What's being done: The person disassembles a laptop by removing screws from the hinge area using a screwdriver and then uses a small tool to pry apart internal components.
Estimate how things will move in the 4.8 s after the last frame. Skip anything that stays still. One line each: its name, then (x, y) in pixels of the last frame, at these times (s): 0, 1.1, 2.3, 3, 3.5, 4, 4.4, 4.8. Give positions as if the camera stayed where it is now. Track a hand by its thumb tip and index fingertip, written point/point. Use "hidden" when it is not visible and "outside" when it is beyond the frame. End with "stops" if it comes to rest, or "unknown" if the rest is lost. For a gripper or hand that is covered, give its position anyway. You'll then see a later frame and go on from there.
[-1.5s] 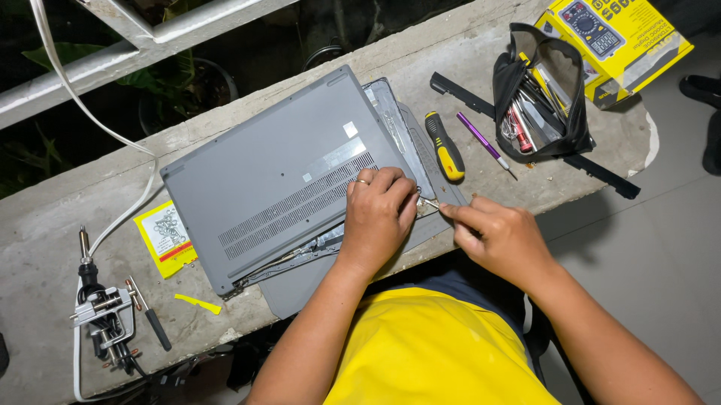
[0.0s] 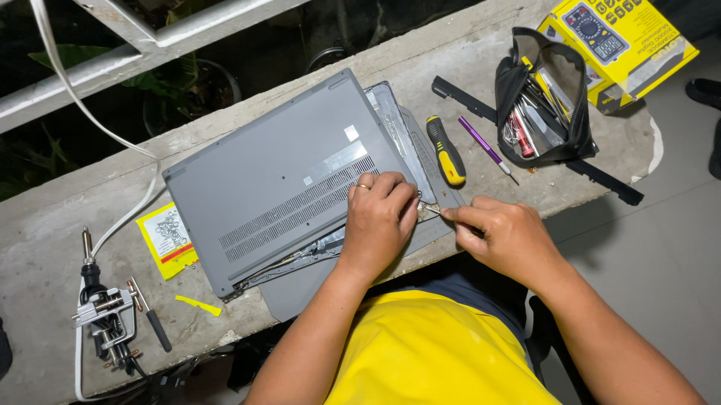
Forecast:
small black-handled screwdriver: (453, 217) (471, 220) (494, 210) (494, 218) (473, 214) (477, 212) (475, 214) (456, 219)
left hand: (415, 199)/(413, 197) (423, 212)/(418, 214) (430, 202)/(428, 200) (402, 221)/(405, 215) (428, 230)/(434, 210) (425, 231)/(424, 219) (410, 226)/(407, 228) (409, 228)/(406, 211)
right hand: (461, 224)/(450, 222) (472, 221)/(463, 217) (495, 208)/(485, 205) (494, 216)/(485, 210) (475, 216)/(466, 213) (478, 210)/(469, 208) (476, 217)/(466, 207) (467, 223)/(456, 218)

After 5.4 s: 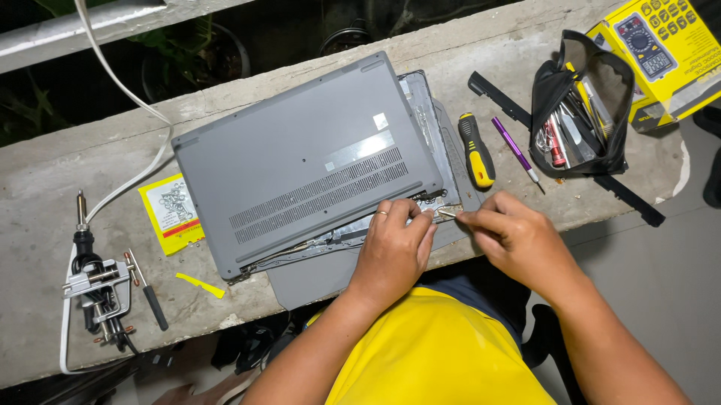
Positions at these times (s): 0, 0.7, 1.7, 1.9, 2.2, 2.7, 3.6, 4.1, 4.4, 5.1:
small black-handled screwdriver: (464, 219) (486, 219) (468, 211) (461, 194) (448, 165) (434, 158) (465, 173) (477, 178) (484, 185) (482, 189)
yellow and black screwdriver: (475, 151) (475, 151) (475, 151) (475, 151) (475, 151) (477, 146) (533, 126) (558, 121) (585, 114) (579, 119)
left hand: (432, 226)/(432, 211) (429, 227)/(429, 217) (440, 212)/(450, 199) (461, 213)/(468, 185) (449, 187)/(450, 180) (436, 184)/(441, 155) (463, 199)/(463, 191) (470, 205)/(474, 196) (473, 207)/(476, 201) (469, 210)/(478, 204)
right hand: (479, 228)/(459, 216) (497, 228)/(485, 218) (486, 218)/(471, 214) (476, 214)/(477, 208) (567, 113)/(567, 99) (475, 163)/(487, 126) (531, 142)/(565, 72) (539, 136)/(600, 66) (563, 127)/(641, 65) (553, 143)/(612, 72)

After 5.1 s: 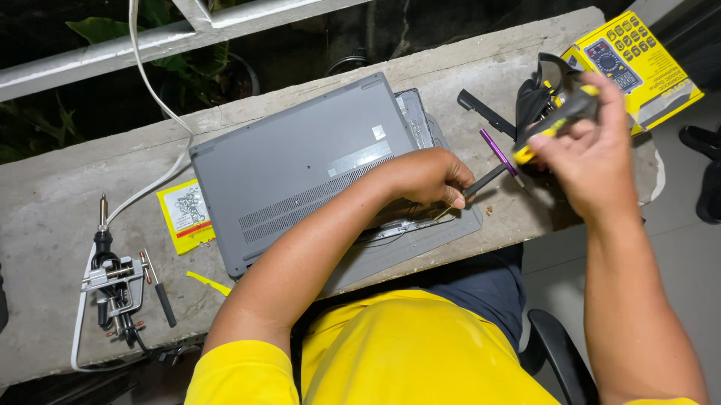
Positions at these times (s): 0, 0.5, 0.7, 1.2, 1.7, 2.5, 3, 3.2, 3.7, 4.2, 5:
yellow and black screwdriver: (555, 123) (560, 122) (602, 103) (575, 112) (545, 122) (512, 129) (494, 139) (484, 137) (563, 113) (555, 123) (627, 98)
left hand: (462, 209)/(471, 203) (461, 204)/(469, 199) (464, 204)/(470, 199) (464, 200)/(469, 191) (463, 201)/(468, 193) (466, 207)/(468, 195) (461, 200)/(464, 194) (458, 201)/(461, 195) (459, 200)/(469, 186) (464, 202)/(471, 196) (463, 204)/(471, 201)
right hand: (534, 143)/(580, 80) (539, 135)/(595, 79) (583, 105)/(657, 65) (543, 133)/(620, 70) (515, 140)/(581, 81) (527, 143)/(534, 137) (508, 161)/(473, 140) (499, 162)/(464, 138) (564, 112)/(552, 97) (527, 143)/(582, 80) (602, 99)/(670, 66)

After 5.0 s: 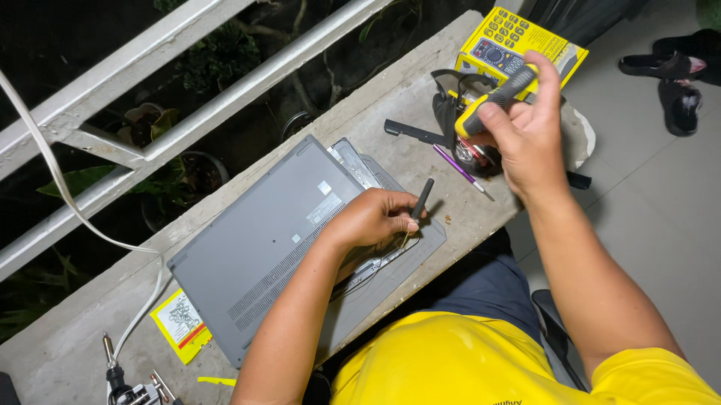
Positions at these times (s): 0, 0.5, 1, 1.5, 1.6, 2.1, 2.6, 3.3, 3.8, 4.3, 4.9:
yellow and black screwdriver: (497, 100) (468, 129) (448, 139) (507, 101) (454, 146) (485, 129) (508, 120) (509, 122) (509, 115) (512, 114) (529, 115)
right hand: (481, 106)/(524, 59) (456, 140)/(486, 87) (439, 168)/(448, 100) (489, 110)/(540, 59) (442, 170)/(457, 105) (472, 141)/(506, 90) (486, 134)/(534, 75) (488, 135)/(538, 80) (487, 129)/(541, 68) (491, 126)/(549, 63) (512, 112)/(578, 61)

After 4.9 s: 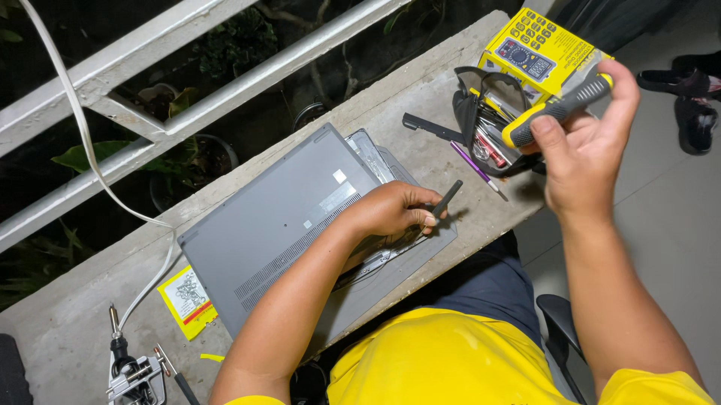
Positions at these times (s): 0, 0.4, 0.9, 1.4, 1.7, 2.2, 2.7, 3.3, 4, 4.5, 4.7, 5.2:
small black-handled screwdriver: (440, 207) (442, 206) (440, 205) (442, 206) (442, 206) (420, 187) (366, 194) (354, 218) (358, 219) stops
yellow and black screwdriver: (557, 110) (495, 142) (536, 118) (522, 130) (517, 136) (503, 141) (458, 182) (458, 172) stops
left hand: (438, 223)/(448, 213) (440, 221)/(450, 213) (437, 219)/(444, 218) (436, 218)/(439, 222) (439, 222)/(443, 214) (424, 200)/(430, 197) (378, 208)/(380, 200) (362, 227)/(367, 225) stops
right hand: (539, 107)/(612, 59) (470, 161)/(513, 96) (516, 123)/(570, 82) (506, 139)/(547, 96) (495, 144)/(547, 94) (485, 155)/(528, 100) (459, 187)/(475, 171) (422, 255)/(419, 234) (431, 237)/(438, 220) (420, 256)/(415, 229) (426, 238)/(434, 233) (410, 260)/(421, 231)

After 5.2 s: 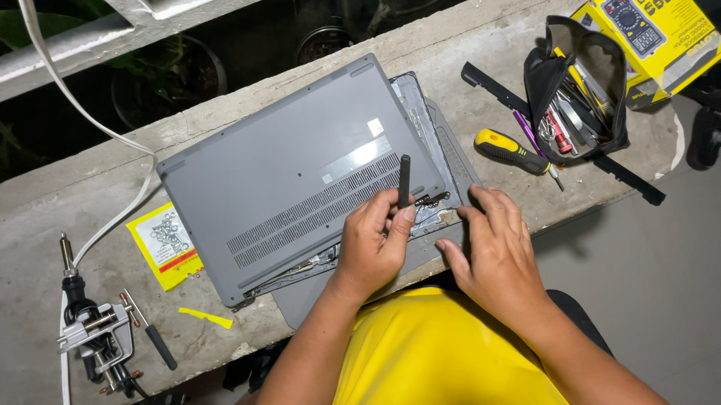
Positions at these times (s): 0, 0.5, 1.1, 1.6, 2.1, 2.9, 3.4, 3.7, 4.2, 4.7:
small black-handled screwdriver: (403, 197) (405, 202) (424, 210) (489, 195) (507, 202) (486, 209) (521, 197) (500, 210) (520, 196) (514, 175)
left hand: (407, 207)/(412, 203) (411, 216)/(415, 210) (433, 218)/(435, 200) (480, 207)/(489, 194) (448, 237)/(449, 229) (437, 235)/(449, 230) (435, 235)/(449, 230) (437, 231)/(453, 218) (440, 236)/(452, 225) (453, 233)/(450, 228)
right hand: (442, 244)/(461, 213) (464, 228)/(482, 232) (482, 217)/(484, 206) (478, 200)/(484, 157) (494, 198)/(504, 198) (475, 204)/(483, 206) (518, 191)/(525, 184) (497, 206)/(507, 204) (520, 187)/(522, 181) (494, 181)/(497, 164)

